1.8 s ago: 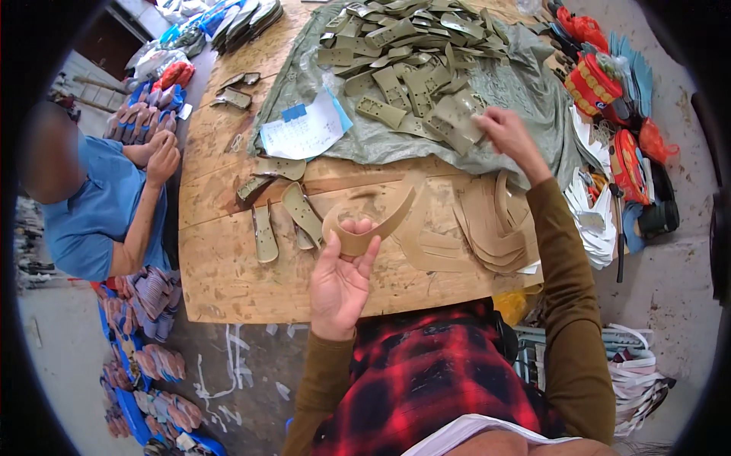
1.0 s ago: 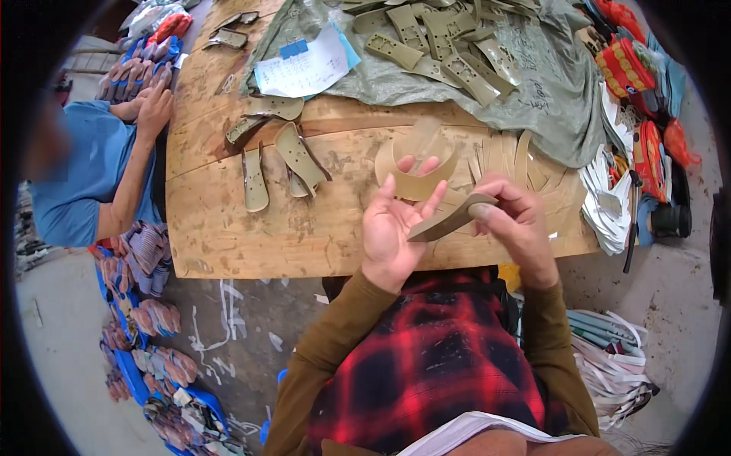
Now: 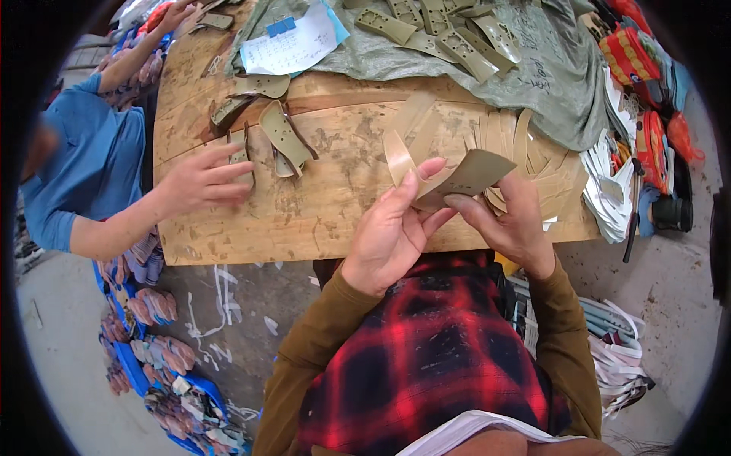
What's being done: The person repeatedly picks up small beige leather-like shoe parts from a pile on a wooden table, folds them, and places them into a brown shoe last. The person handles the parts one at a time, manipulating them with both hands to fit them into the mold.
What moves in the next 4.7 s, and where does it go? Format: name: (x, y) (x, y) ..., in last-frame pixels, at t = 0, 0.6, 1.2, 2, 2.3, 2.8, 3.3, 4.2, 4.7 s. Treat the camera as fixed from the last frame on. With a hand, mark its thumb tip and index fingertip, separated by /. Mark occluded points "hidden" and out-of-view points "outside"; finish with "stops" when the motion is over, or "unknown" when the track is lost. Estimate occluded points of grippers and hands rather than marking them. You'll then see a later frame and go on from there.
olive perforated shoe part: (466, 180) (464, 185) (461, 221) (446, 204) (446, 201) (440, 212) (438, 206) (403, 224) (422, 209)
tan and brown U-shaped strip: (408, 177) (406, 177) (420, 183) (416, 198) (417, 198) (420, 185) (421, 187) (421, 187) (437, 184)
left hand: (406, 173)/(440, 162) (405, 176)/(436, 161) (414, 170)/(424, 164) (405, 205)/(426, 182) (412, 213)/(427, 184) (419, 198)/(425, 193) (391, 157)/(417, 177) (411, 216)/(397, 204) (408, 203)/(401, 199)
right hand: (454, 201)/(460, 165) (452, 202)/(457, 171) (463, 224)/(473, 209) (453, 218)/(456, 203) (456, 215)/(457, 201) (437, 239)/(432, 204) (436, 230)/(430, 187) (432, 179)/(412, 176) (443, 183)/(426, 175)

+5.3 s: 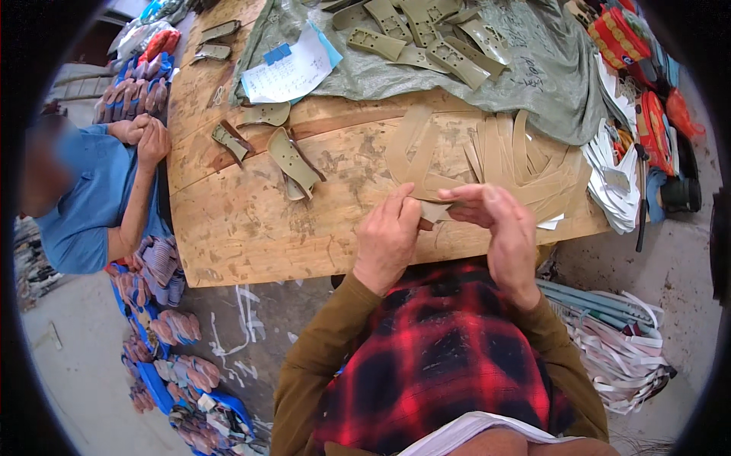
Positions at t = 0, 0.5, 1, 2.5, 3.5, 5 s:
olive perforated shoe part: (432, 211) (428, 237) (256, 197) (228, 198) stops
tan and brown U-shaped strip: (440, 201) (410, 219) hidden hidden hidden hidden
olive perforated shoe part: (458, 64) (458, 64) (458, 64) (481, 31) (465, 176) (446, 227)
tan and brown U-shaped strip: (420, 177) (420, 177) (422, 194) (386, 197) (410, 193) (411, 195)
left hand: (407, 213)/(411, 208) (441, 245)/(444, 232) (250, 198)/(230, 189) (357, 190)/(377, 182) (401, 186)/(430, 171) (404, 194)/(399, 199)
right hand: (489, 189)/(454, 186) (439, 203)/(436, 213) (436, 183)/(444, 171) (508, 35)/(502, 40) (460, 194)/(456, 168) (456, 237)/(455, 216)

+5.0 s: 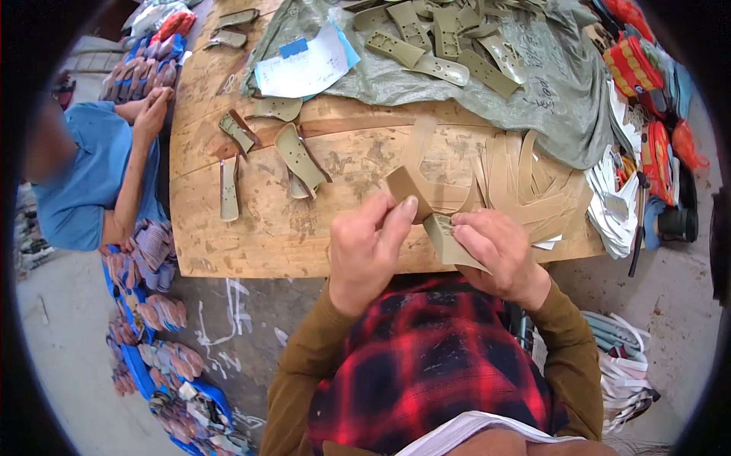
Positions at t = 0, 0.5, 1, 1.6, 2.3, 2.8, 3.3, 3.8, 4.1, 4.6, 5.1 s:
olive perforated shoe part: (450, 241) (441, 237) (431, 241) (436, 241) (408, 235) (415, 251) (437, 229) (422, 247) (402, 247) (239, 215) (239, 215)
tan and brown U-shaped strip: (418, 205) (426, 228) (409, 230) (424, 211) (432, 213) (438, 214) (447, 210) (407, 228) (386, 228) hidden hidden
tan and brown U-shaped strip: (425, 186) (425, 186) (425, 186) (425, 186) (425, 186) (425, 186) (425, 186) (425, 186) (425, 186) (423, 184) (431, 203)
left hand: (411, 204)/(405, 208) (418, 246)/(427, 221) (402, 239)/(414, 222) (426, 227)/(433, 223) (419, 233)/(420, 204) (415, 246)/(408, 240) (421, 222)/(422, 214) (431, 243)/(439, 233) (401, 241)/(401, 219) (298, 208)/(287, 184) (428, 203)/(426, 203)
right hand: (457, 250)/(459, 230) (455, 246)/(455, 231) (447, 247)/(449, 233) (440, 267)/(432, 226) (453, 226)/(457, 188) (447, 211)/(430, 204) (465, 210)/(445, 204) (439, 220)/(437, 231) (466, 184)/(459, 196) (439, 189)/(447, 183) (453, 202)/(454, 194)

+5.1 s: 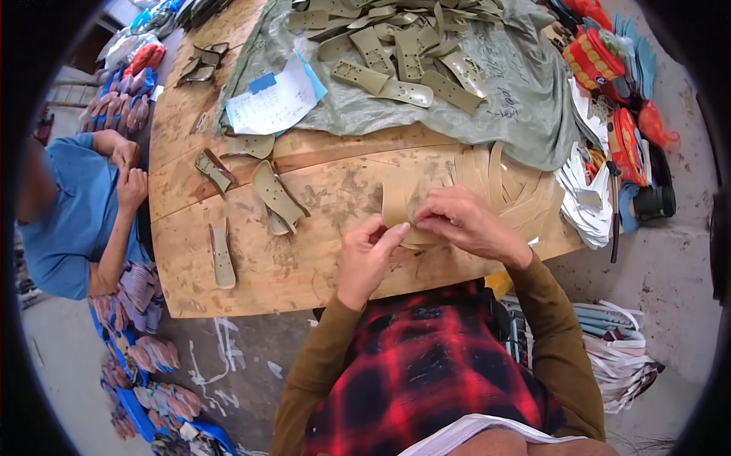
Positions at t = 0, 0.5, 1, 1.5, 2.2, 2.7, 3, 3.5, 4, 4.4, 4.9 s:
olive perforated shoe part: (452, 91) (449, 94) (451, 114) (495, 150) (439, 240) (433, 257) (428, 280) (423, 273) (423, 268) (411, 279) (415, 274)
tan and brown U-shaped strip: (405, 228) (347, 240) (359, 238) (398, 242) (390, 240) (388, 234) (398, 247) (406, 265) (405, 248) (395, 276) (400, 257)
left hand: (403, 228)/(402, 227) (342, 240)/(353, 225) (337, 235)/(354, 215) (368, 231)/(392, 211) (387, 239)/(409, 223) (393, 240)/(412, 226) (389, 256)/(384, 253) (399, 283)/(404, 260) (393, 265)/(409, 252) (407, 253)/(410, 251) (387, 246)/(404, 258)
right hand: (427, 224)/(427, 217) (473, 101)/(478, 91) (465, 99)/(469, 97) (487, 164)/(482, 146) (436, 252)/(425, 226) (438, 266)/(436, 249) (438, 292)/(434, 264) (435, 281)/(433, 261) (429, 281)/(419, 253) (420, 292)/(405, 266) (422, 284)/(408, 263)

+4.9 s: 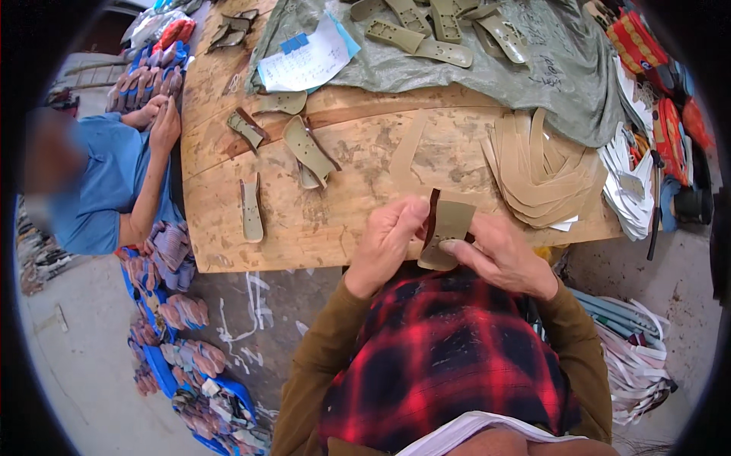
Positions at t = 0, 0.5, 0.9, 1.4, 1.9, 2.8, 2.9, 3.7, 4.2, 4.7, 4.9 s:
olive perforated shoe part: (447, 234) (450, 231) (439, 230) (412, 239) (427, 222) (432, 207) (433, 206) (430, 213) (274, 185) (217, 209) (217, 209)
tan and brown U-shaped strip: (432, 214) (440, 211) (425, 185) (441, 200) (442, 195) (448, 201) (445, 202) (413, 196) (263, 175) hidden hidden
tan and brown U-shaped strip: (405, 182) (405, 182) (405, 182) (405, 182) (405, 182) (405, 182) (405, 182) (405, 182) (405, 182) (441, 198) (434, 204)
left hand: (419, 202)/(436, 217) (442, 240)/(437, 234) (428, 222)/(436, 190) (413, 236)/(408, 228) (432, 233)/(424, 214) (417, 220)/(422, 197) (417, 219)/(420, 198) (439, 218)/(446, 208) (264, 189)/(251, 179) (432, 187)/(442, 190) (440, 196)/(453, 186)
right hand: (453, 247)/(440, 222) (460, 241)/(450, 222) (454, 232)/(447, 187) (450, 201)/(435, 193) (442, 199)/(428, 193) (496, 172)/(478, 151) (466, 191)/(447, 179) (450, 190)/(440, 199) (427, 187)/(433, 169) (497, 124)/(495, 101) (514, 51)/(521, 37)

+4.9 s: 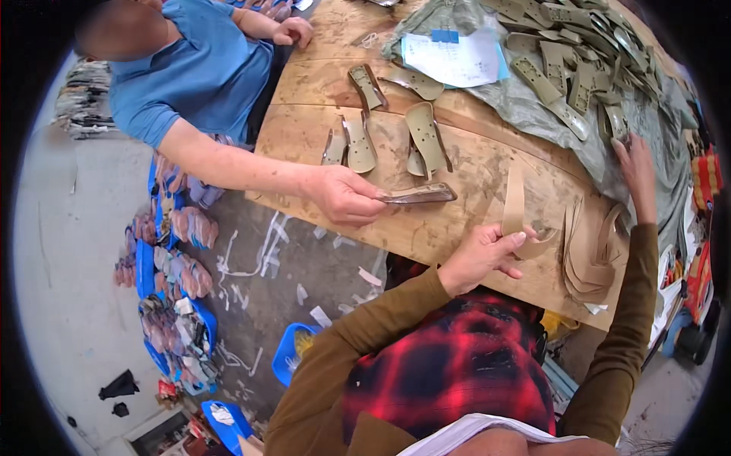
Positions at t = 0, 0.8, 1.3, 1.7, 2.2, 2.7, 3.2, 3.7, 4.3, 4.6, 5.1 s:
olive perforated shoe part: (417, 196) (417, 196) (462, 184) (474, 207) (542, 258) (550, 258) (555, 257) (558, 254) (538, 238) (542, 237) (547, 246)
tan and brown U-shaped strip: (440, 192) (440, 192) (468, 175) (461, 181) (514, 235) (517, 240) (527, 252) (529, 249) (485, 206) (481, 205) (492, 209)
tan and brown U-shaped strip: (520, 242) (498, 238) stops
left hand: (521, 237)/(532, 233) (468, 254)/(466, 229) (442, 214)/(432, 186) (464, 227)/(450, 221) (497, 269)/(511, 267) (502, 271)/(513, 274) (498, 258)/(515, 286) (496, 262)/(516, 275) (488, 248)/(493, 245) (494, 252)/(496, 244) (500, 261)/(505, 250)
right hand: (618, 142)/(628, 132) (620, 162)/(628, 149) (533, 265)/(531, 248) (506, 239)/(504, 221) (529, 253)/(518, 232) (529, 255)/(520, 235) (535, 264)/(527, 238) (527, 271)/(528, 237) (526, 278)/(533, 261) (514, 287)/(532, 264) (514, 292)/(533, 276)

